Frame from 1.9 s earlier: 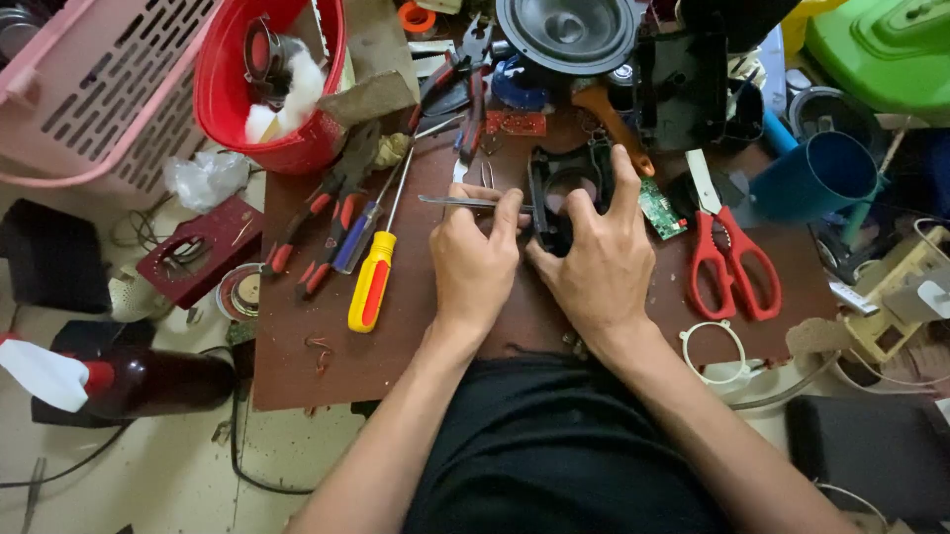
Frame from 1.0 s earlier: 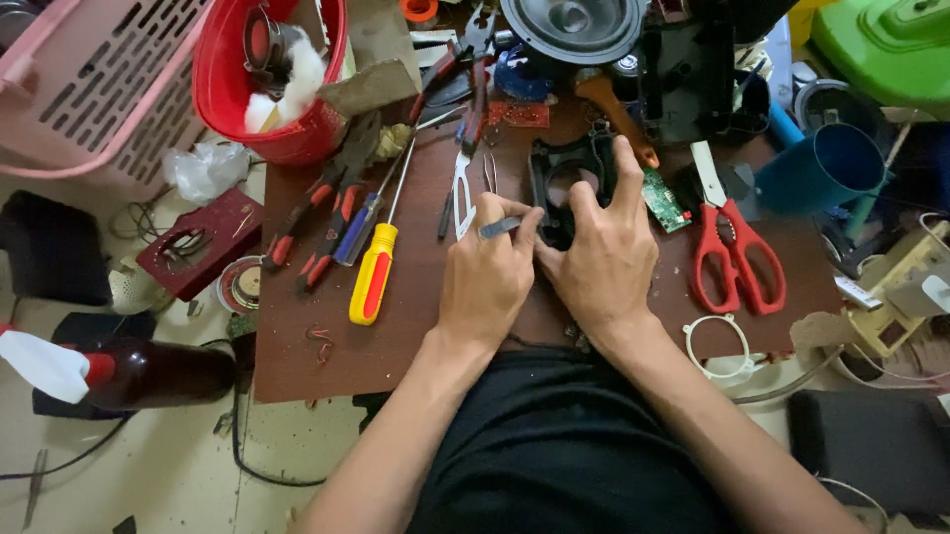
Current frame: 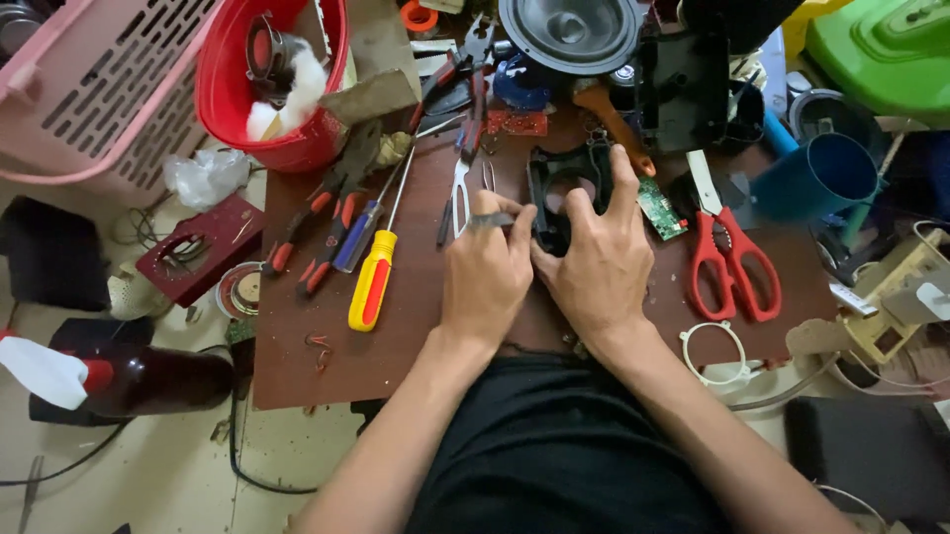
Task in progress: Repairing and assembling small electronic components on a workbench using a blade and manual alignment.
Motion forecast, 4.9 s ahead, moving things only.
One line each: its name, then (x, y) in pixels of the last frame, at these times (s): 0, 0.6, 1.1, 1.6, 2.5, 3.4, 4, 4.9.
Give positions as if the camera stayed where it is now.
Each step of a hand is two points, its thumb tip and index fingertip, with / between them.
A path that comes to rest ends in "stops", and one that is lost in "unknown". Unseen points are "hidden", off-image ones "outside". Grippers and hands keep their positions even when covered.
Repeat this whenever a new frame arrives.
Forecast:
flat metal tweezers: (497, 220) (498, 232) (493, 187) (495, 173) (501, 139) (495, 148) (493, 195) (475, 198)
left hand: (538, 212)/(520, 215) (538, 219)/(522, 224) (534, 192)/(518, 198) (535, 181)/(515, 193) (529, 154)/(507, 152) (526, 157)/(513, 157) (528, 193)/(512, 194) (518, 194)/(510, 207)

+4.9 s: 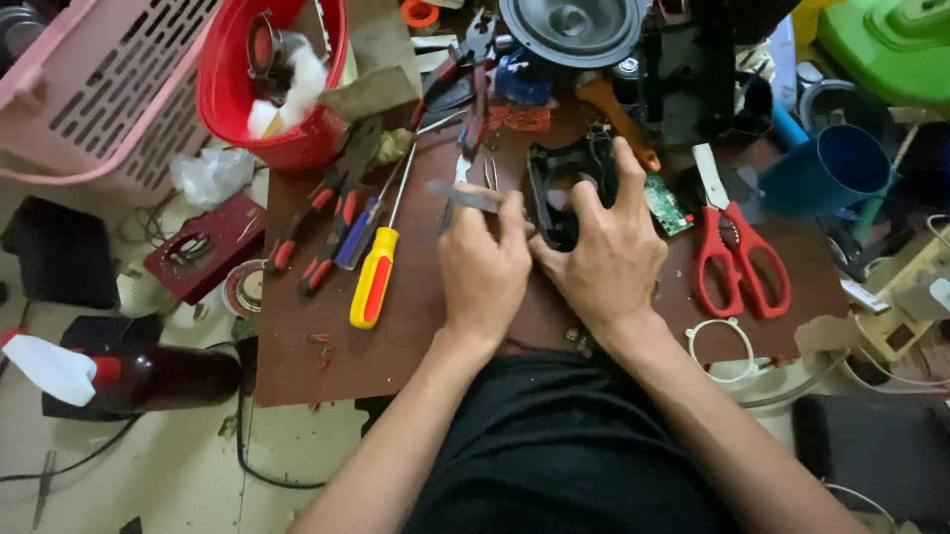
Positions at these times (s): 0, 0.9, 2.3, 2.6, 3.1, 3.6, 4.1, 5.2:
flat metal tweezers: (473, 199) (483, 192) (509, 220) (493, 209) (506, 214) (502, 214) (510, 221) (496, 212)
left hand: (516, 194)/(508, 207) (526, 191)/(508, 202) (545, 216)/(528, 226) (535, 207)/(519, 215) (546, 217)/(529, 226) (542, 211)/(527, 222) (553, 222)/(535, 231) (544, 213)/(523, 220)

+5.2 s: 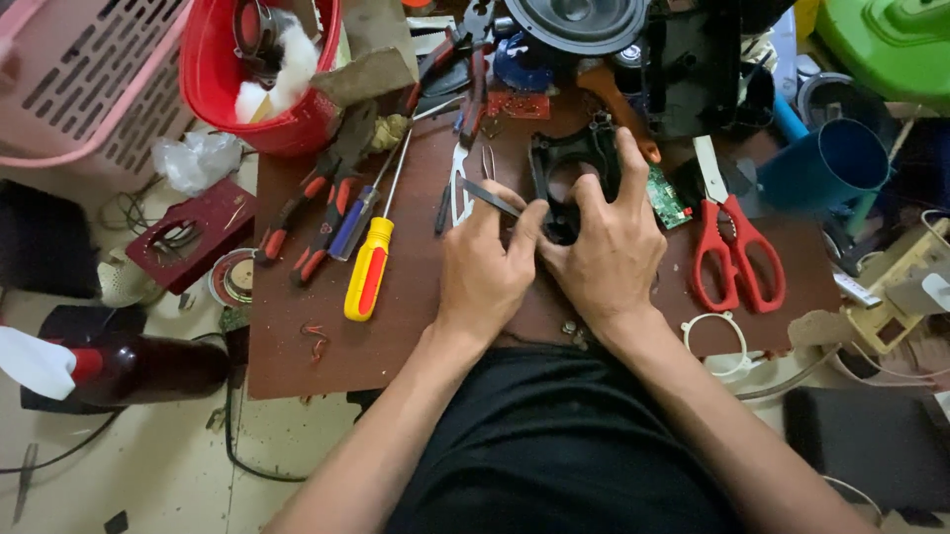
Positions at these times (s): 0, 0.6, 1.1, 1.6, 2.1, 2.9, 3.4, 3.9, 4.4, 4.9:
flat metal tweezers: (496, 200) (499, 186) (492, 163) (506, 198) (504, 147) (504, 148) (496, 137) (501, 133) (501, 144) (505, 150)
left hand: (545, 202)/(522, 209) (547, 190)/(525, 197) (537, 167)/(516, 174) (550, 203)/(528, 212) (544, 146)/(522, 150) (543, 151)/(520, 159) (538, 142)/(517, 149) (543, 141)/(520, 145) (541, 151)/(518, 154) (546, 157)/(521, 161)

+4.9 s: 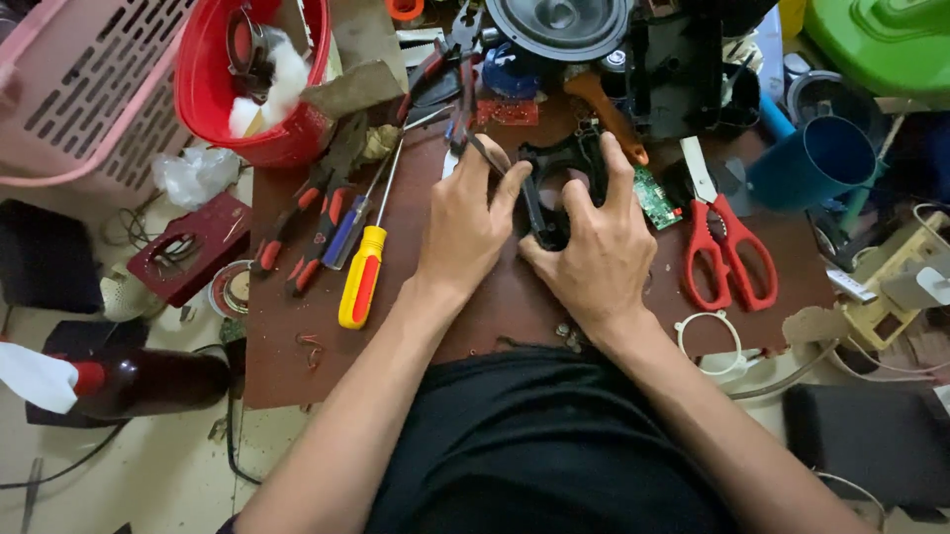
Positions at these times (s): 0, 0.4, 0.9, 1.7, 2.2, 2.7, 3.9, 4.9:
flat metal tweezers: (491, 159) (484, 135) (485, 140) (483, 130) (481, 143) (453, 129) (448, 129) (476, 155)
left hand: (532, 164)/(508, 169) (523, 135)/(499, 143) (523, 147)/(502, 152) (517, 133)/(501, 141) (523, 148)/(502, 152) (504, 140)/(489, 152) (472, 143)/(489, 135) (502, 155)/(491, 144)

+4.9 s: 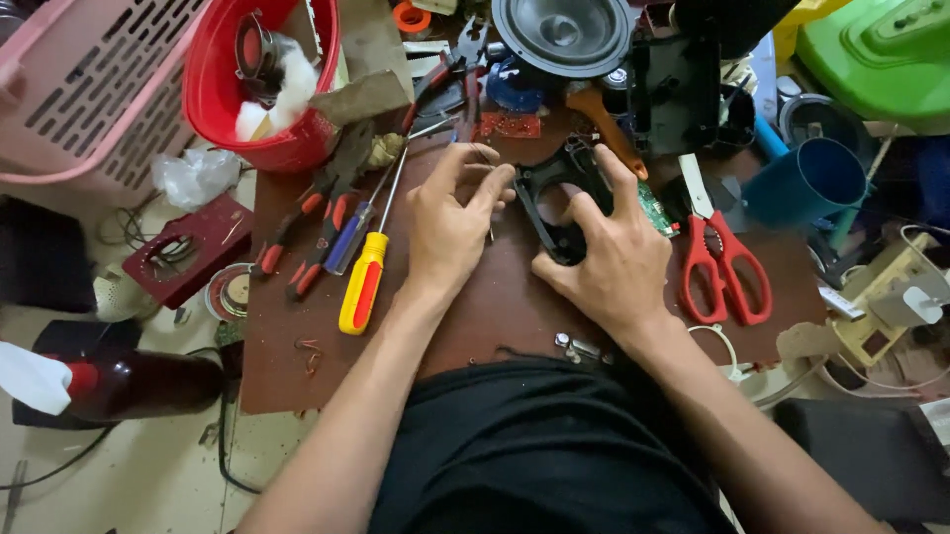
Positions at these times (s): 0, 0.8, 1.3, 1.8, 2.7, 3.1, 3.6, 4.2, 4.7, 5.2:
flat metal tweezers: (484, 166) (501, 163) (506, 208) (496, 201) (504, 227) (475, 226) (500, 242) (492, 263) (488, 259) (464, 222)
left hand: (509, 167)/(498, 156) (530, 187)/(516, 183) (534, 208)/(521, 210) (526, 202)/(517, 203) (535, 227)/(527, 222) (512, 220)/(503, 209) (523, 236)/(519, 237) (533, 243)/(534, 236) (526, 226)/(530, 230) (508, 212)/(504, 213)
right hand: (537, 249)/(569, 223) (539, 249)/(567, 221) (540, 252)/(566, 210) (540, 250)/(572, 219) (524, 252)/(560, 194) (540, 247)/(586, 166) (539, 246)/(580, 169) (544, 230)/(588, 169) (544, 223)/(589, 162) (532, 235)/(586, 160)

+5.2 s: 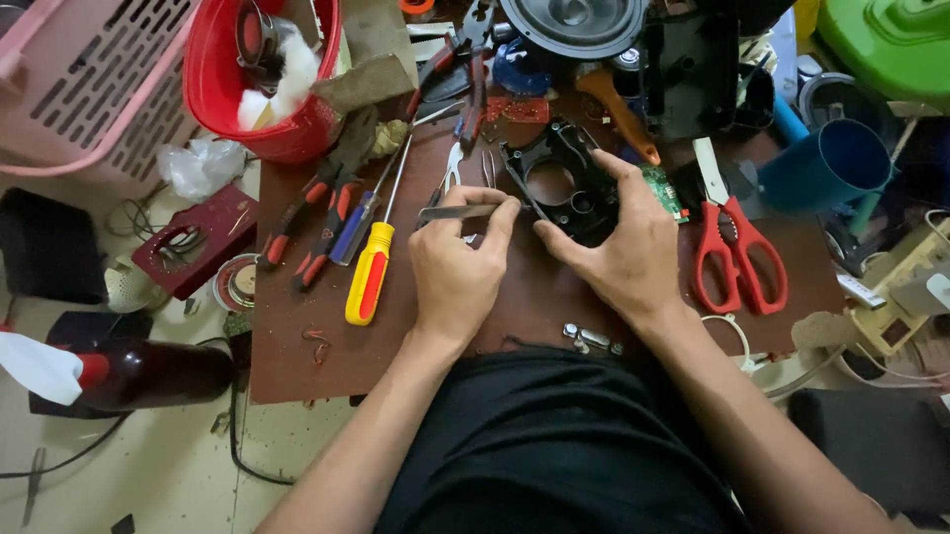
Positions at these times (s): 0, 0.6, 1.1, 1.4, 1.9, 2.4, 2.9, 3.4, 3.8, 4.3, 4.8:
flat metal tweezers: (468, 211) (469, 203) (471, 204) (471, 204) (499, 225) (487, 216) (488, 235) (433, 136) (441, 157) stops
left hand: (513, 200)/(509, 201) (516, 196)/(500, 201) (520, 196)/(504, 205) (520, 195)/(504, 203) (542, 213)/(531, 221) (532, 201)/(521, 210) (542, 219)/(529, 223) (473, 171)/(461, 169) (479, 237)/(474, 216) (501, 216)/(489, 209) (522, 196)/(527, 194)

